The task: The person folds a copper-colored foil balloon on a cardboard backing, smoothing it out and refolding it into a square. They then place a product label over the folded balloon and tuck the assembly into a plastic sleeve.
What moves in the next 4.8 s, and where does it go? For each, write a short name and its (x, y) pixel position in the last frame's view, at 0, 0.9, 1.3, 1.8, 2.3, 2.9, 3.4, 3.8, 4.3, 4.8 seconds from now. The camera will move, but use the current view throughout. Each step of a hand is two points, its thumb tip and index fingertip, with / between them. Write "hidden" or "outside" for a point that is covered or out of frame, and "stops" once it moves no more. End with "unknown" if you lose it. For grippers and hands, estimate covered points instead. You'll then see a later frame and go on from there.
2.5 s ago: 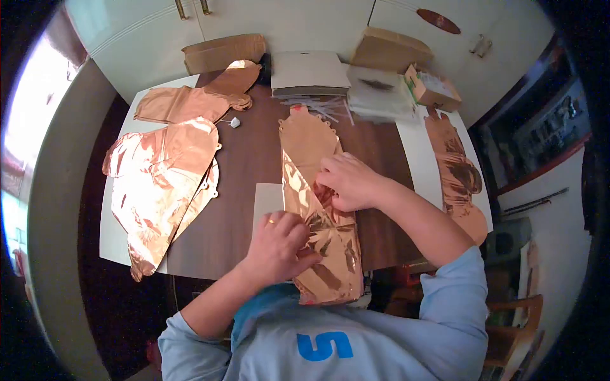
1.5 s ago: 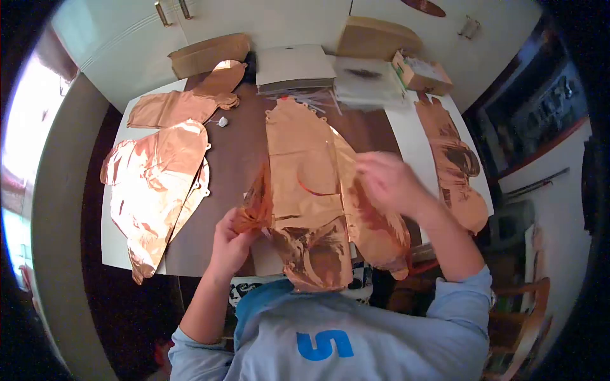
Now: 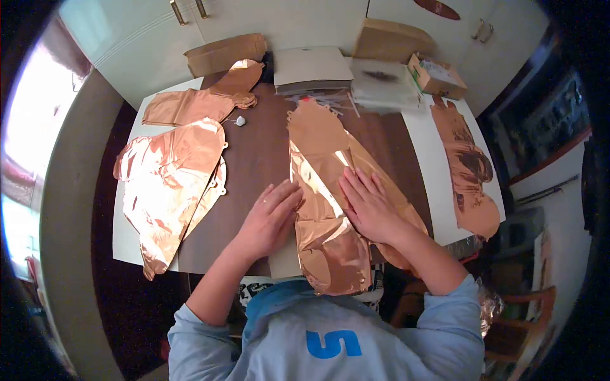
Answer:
left hand: (293, 214)/(301, 192) (302, 224)/(305, 188) (296, 203)/(300, 181) (291, 205)/(294, 172) (303, 221)/(303, 181) (298, 212)/(300, 178) (290, 162)/(283, 134) (307, 183)/(295, 153) (302, 183)/(293, 154) (298, 177)/(296, 146)
right hand: (346, 211)/(344, 179) (304, 255)/(304, 237) (310, 252)/(306, 236) (344, 192)/(343, 174) (341, 197)/(339, 176) (306, 252)/(303, 234) stops

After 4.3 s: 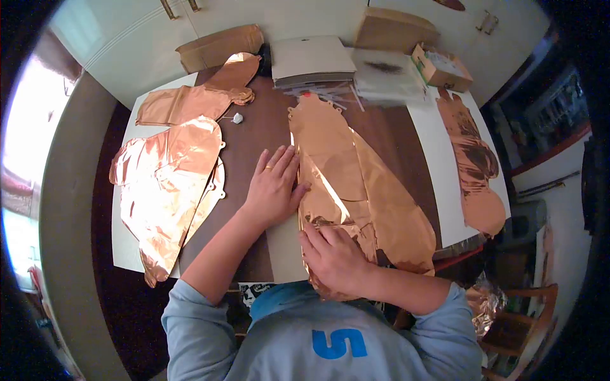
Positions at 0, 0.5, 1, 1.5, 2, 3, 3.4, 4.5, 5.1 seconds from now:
copper foil balloon: (337, 198) (337, 199) (337, 199) (346, 202) (346, 202) (337, 204) (332, 202) (336, 205) (316, 217)
left hand: (305, 184)/(295, 153) (301, 178)/(298, 145) (302, 184)/(295, 146) (310, 180)/(307, 147) (327, 224)/(325, 181) (319, 218)/(321, 178) (319, 214)/(320, 176) (347, 169)/(352, 136) (304, 280)/(305, 239)
right hand: (310, 259)/(304, 235) (312, 260)/(305, 238) (306, 253)/(302, 226) (308, 280)/(305, 259) (439, 254)/(440, 255) (360, 210)/(362, 182) (346, 223)/(351, 183) (345, 273)/(339, 235) (341, 286)/(335, 242)

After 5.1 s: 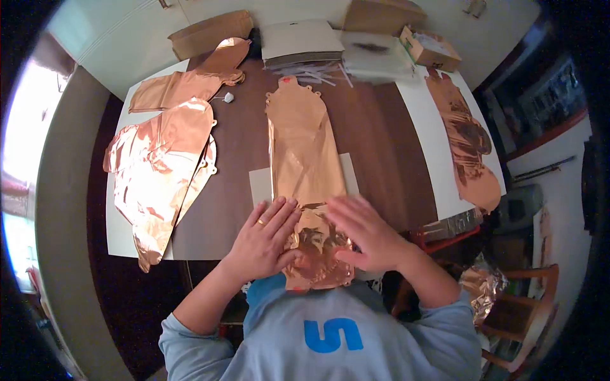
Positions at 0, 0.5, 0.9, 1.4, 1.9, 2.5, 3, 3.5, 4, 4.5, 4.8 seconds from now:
copper foil balloon: (308, 186) (298, 196) (307, 193) (309, 203) (309, 215) (311, 224) (311, 225) (322, 236) (326, 237) (326, 240) (319, 232)
cardboard FALL label card: (305, 205) (346, 217) (431, 155) (320, 94) (300, 160) (311, 172) (301, 175) (307, 184) stops
left hand: (298, 253)/(298, 209) (289, 262)/(285, 220) (301, 255)/(296, 214) (298, 254)/(291, 226) (294, 259)/(288, 233) (295, 260)/(286, 234) (286, 269)/(288, 238) (294, 266)/(304, 248) (297, 268)/(307, 254) (289, 248)/(293, 236) (281, 236)/(279, 230)
right hand: (336, 258)/(327, 210) (368, 247)/(360, 236) (490, 172)/(490, 163) (294, 172)/(285, 166) (337, 145)/(329, 121) (343, 194)/(356, 180) (359, 246)/(342, 207) (359, 237)/(350, 215) (363, 233)/(355, 216) (360, 227)/(355, 216) (353, 221)/(355, 207)

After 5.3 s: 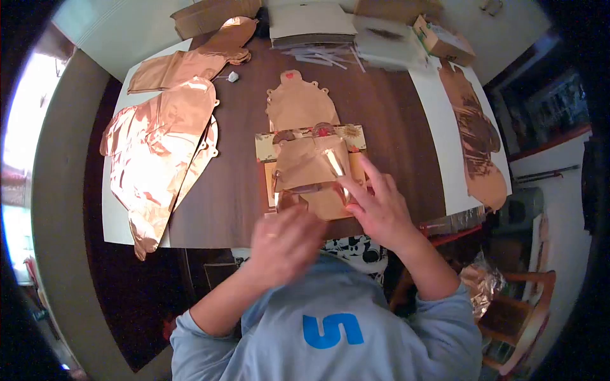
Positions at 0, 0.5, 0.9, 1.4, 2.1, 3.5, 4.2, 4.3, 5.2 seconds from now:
copper foil balloon: (309, 167) (313, 163) (312, 162) (313, 161) (309, 131) (304, 118) (309, 178) (320, 180) (309, 180)
cardboard FALL label card: (313, 173) (317, 172) (317, 172) (318, 173) (327, 218) (318, 191) stops
left hand: (315, 244)/(322, 221) (307, 245)/(291, 191) (335, 259)/(340, 205) (329, 263)/(339, 208) (305, 248)/(303, 210) (319, 209)/(322, 174) (288, 190)/(284, 158) (306, 193)/(310, 149) (298, 205)/(296, 158)
right hand: (349, 208)/(341, 179) (352, 209)/(345, 179) (355, 194)/(355, 156) (351, 139)/(352, 134) (362, 161)/(359, 156) (330, 135)/(340, 132) (344, 183)/(334, 165) (346, 184)/(336, 167) (319, 203)/(323, 156)

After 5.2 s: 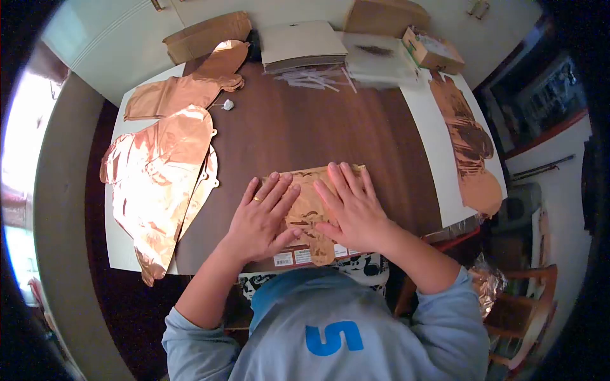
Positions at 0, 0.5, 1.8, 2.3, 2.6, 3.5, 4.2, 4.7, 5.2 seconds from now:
copper foil balloon: (309, 205) (315, 218) (345, 219) (332, 223) (329, 226) (314, 228) (326, 221) (330, 227) (330, 227)
cardboard FALL label card: (316, 217) (321, 229) (350, 226) (335, 233) (331, 235) (318, 235) (317, 233) (323, 232) (327, 230)
left hand: (300, 229)/(296, 185) (300, 245)/(295, 200) (304, 210)/(305, 197) (292, 209)/(290, 182) (294, 203)/(293, 176) (317, 245)/(312, 198) (337, 229)/(317, 186) (341, 223)/(331, 181) (338, 221)/(330, 181)
right hand: (320, 226)/(321, 180) (333, 255)/(320, 232) (362, 246)/(361, 226) (355, 278)/(346, 277) (356, 263)/(360, 241) (312, 220)/(316, 178) (338, 200)/(351, 166) (374, 256)/(368, 262) (378, 253)/(370, 257)

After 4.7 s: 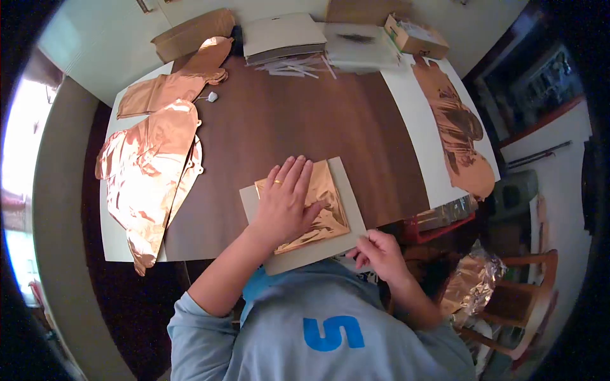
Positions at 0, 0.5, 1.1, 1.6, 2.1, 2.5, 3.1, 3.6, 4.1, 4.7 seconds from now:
copper foil balloon: (310, 208) (309, 208) (307, 208) (301, 203) (286, 202) (289, 198) (283, 196) (296, 199) (292, 196) (288, 197)
cardboard FALL label card: (305, 215) (309, 213) (402, 144) (289, 194) (280, 199) (284, 195) (275, 194) (291, 196) (288, 197) (285, 197)
left hand: (321, 204)/(308, 162) (317, 202)/(308, 162) (316, 202)/(308, 161) (304, 190)/(297, 158) (241, 181)/(239, 168) (250, 187)/(244, 171) (270, 190)/(259, 164) (281, 177)/(271, 169) (274, 178)/(269, 173) (268, 180)/(258, 175)
right hand: (358, 239)/(352, 245) (362, 235)/(354, 240) (444, 179)/(439, 183) (354, 204)/(367, 205) (307, 178)/(296, 164) (301, 167)/(287, 154) (313, 197)/(307, 180) (335, 224)/(327, 211) (333, 222)/(323, 206) (329, 223)/(321, 205)

